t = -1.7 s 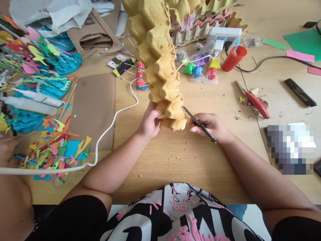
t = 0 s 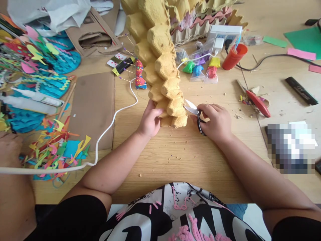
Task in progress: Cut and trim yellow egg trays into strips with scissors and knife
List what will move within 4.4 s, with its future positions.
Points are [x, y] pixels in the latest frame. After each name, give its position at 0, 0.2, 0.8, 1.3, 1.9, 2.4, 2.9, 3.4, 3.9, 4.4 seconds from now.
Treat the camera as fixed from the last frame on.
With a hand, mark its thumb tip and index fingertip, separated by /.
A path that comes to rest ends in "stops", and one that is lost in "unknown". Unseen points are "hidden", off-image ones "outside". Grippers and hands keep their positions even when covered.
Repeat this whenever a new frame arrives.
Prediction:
yellow egg tray strip: [159, 60] [158, 60] [162, 62] [163, 63] [162, 60] [166, 62] [172, 59] stops
left hand: [162, 107]/[158, 86] [162, 107]/[158, 85] [164, 109]/[164, 89] [164, 108]/[165, 91] [162, 108]/[163, 89] [164, 111]/[167, 91] [170, 113]/[171, 96] [173, 118]/[175, 101] [171, 115]/[172, 94] [171, 115]/[174, 95]
right hand: [192, 115]/[196, 112] [192, 115]/[197, 112] [189, 120]/[193, 115] [187, 119]/[194, 113] [188, 122]/[195, 112] [191, 120]/[192, 114] [194, 117]/[196, 109] [194, 116]/[198, 110] [192, 117]/[198, 110] [191, 117]/[197, 111]

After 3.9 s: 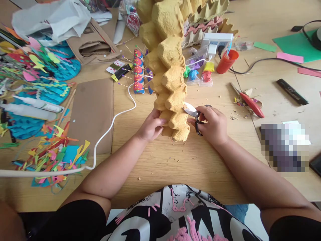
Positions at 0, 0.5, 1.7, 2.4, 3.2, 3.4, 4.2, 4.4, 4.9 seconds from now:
yellow egg tray strip: [168, 68] [168, 68] [172, 68] [172, 71] [173, 72] [175, 72] [188, 76] stops
black-handled scissors: [196, 116] [196, 117] [195, 120] [194, 121] [194, 121] [194, 122] [216, 107] stops
left hand: [168, 118]/[169, 98] [168, 118]/[170, 99] [166, 117]/[169, 98] [165, 116]/[169, 100] [165, 116]/[170, 100] [165, 117]/[170, 100] [173, 123]/[175, 108] stops
right hand: [188, 119]/[194, 112] [187, 119]/[193, 114] [185, 124]/[192, 120] [184, 126]/[191, 119] [184, 126]/[191, 121] [184, 129]/[189, 121] [194, 116]/[203, 107] [196, 114]/[205, 106] [195, 115]/[203, 108]

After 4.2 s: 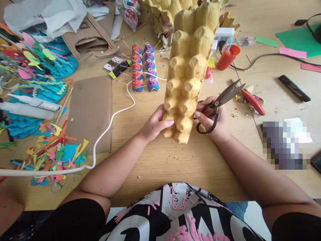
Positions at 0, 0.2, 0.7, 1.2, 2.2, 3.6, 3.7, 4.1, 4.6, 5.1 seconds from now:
yellow egg tray strip: [188, 72] [189, 74] [189, 74] [182, 70] [187, 83] [165, 64] [164, 64] [168, 64] [171, 65] [168, 63]
black-handled scissors: [217, 104] [218, 103] [216, 104] [205, 110] [200, 110] [198, 116] [198, 117] [197, 119] stops
left hand: [173, 120]/[175, 106] [174, 120]/[176, 107] [173, 120]/[175, 106] [169, 118]/[172, 103] [167, 121]/[179, 114] [163, 115]/[162, 94] [162, 114]/[161, 93] [159, 112]/[159, 90] [160, 112]/[161, 93] [161, 113]/[165, 97]
right hand: [195, 114]/[204, 104] [196, 111]/[205, 103] [195, 112]/[203, 105] [192, 114]/[196, 110] [190, 115]/[197, 105] [188, 123]/[191, 119] [190, 124]/[191, 123] [189, 128]/[191, 126] [185, 129]/[189, 122] [184, 128]/[188, 123]

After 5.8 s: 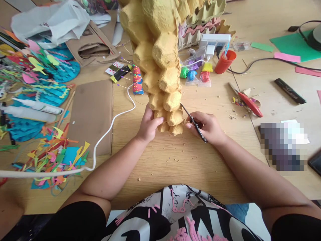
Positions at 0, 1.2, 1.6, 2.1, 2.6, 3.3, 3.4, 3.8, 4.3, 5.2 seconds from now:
yellow egg tray strip: [160, 67] [160, 67] [181, 72] [188, 75] [185, 75] [184, 74] [187, 74] [183, 78] [168, 94] [156, 91]
black-handled scissors: [193, 122] [201, 114] [212, 105] [210, 106] [210, 107] [209, 106] [209, 105] [206, 107] [196, 115] [191, 121]
left hand: [162, 118]/[160, 101] [163, 118]/[162, 102] [170, 122]/[168, 108] [171, 124]/[170, 110] [171, 122]/[170, 108] [171, 122]/[170, 108] [174, 125]/[172, 109] [166, 121]/[170, 102] [169, 118]/[170, 106] [158, 111]/[163, 105]
right hand: [184, 129]/[188, 124] [189, 120]/[193, 117] [195, 112]/[202, 103] [192, 115]/[200, 105] [191, 116]/[199, 107] [193, 113]/[200, 105] [192, 115]/[199, 105] [191, 118]/[196, 107] [185, 128]/[187, 116] [182, 129]/[186, 121]

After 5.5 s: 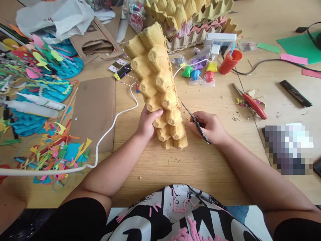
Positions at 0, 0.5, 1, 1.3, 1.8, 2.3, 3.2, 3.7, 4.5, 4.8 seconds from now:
yellow egg tray strip: [158, 87] [155, 86] [154, 86] [155, 86] [155, 86] [158, 88] [160, 91] [161, 90] [182, 73] [194, 70]
black-handled scissors: [196, 122] [194, 125] [194, 124] [194, 125] [193, 124] [194, 125] [195, 125] [196, 125] [205, 119] [209, 119]
left hand: [162, 110]/[162, 96] [161, 109]/[159, 94] [160, 110]/[158, 95] [162, 110]/[158, 93] [161, 110]/[159, 95] [162, 110]/[162, 97] [161, 109]/[162, 97] [162, 109]/[163, 98] [167, 119]/[178, 107] [175, 126]/[184, 115]
right hand: [187, 126]/[192, 125] [187, 128]/[189, 127] [187, 127]/[189, 126] [187, 128]/[188, 127] [186, 126]/[189, 126] [186, 127]/[190, 127] [188, 127]/[192, 127] [189, 127]/[192, 126] [191, 123]/[197, 122] [195, 120]/[198, 120]

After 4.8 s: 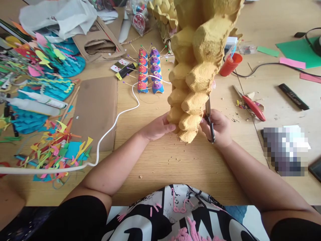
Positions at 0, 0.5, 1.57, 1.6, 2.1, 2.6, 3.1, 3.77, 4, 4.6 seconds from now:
yellow egg tray strip: [196, 72] [204, 66] [191, 81] [191, 82] [183, 94] [184, 95] [184, 98] stops
black-handled scissors: [210, 120] [209, 115] [195, 123] [195, 122] [192, 127] [195, 129] stops
left hand: [177, 127]/[185, 116] [165, 109]/[169, 100] [135, 92]/[149, 86] [135, 92]/[149, 86] [132, 91]/[151, 86] [133, 90]/[149, 83] stops
right hand: [196, 121]/[199, 121] [197, 114]/[201, 118] [185, 128]/[192, 127] [185, 129]/[191, 128] [185, 131]/[191, 130] [186, 131]/[194, 133] [186, 132]/[195, 133] [185, 131]/[196, 133] [185, 131]/[196, 133] [185, 131]/[193, 133]

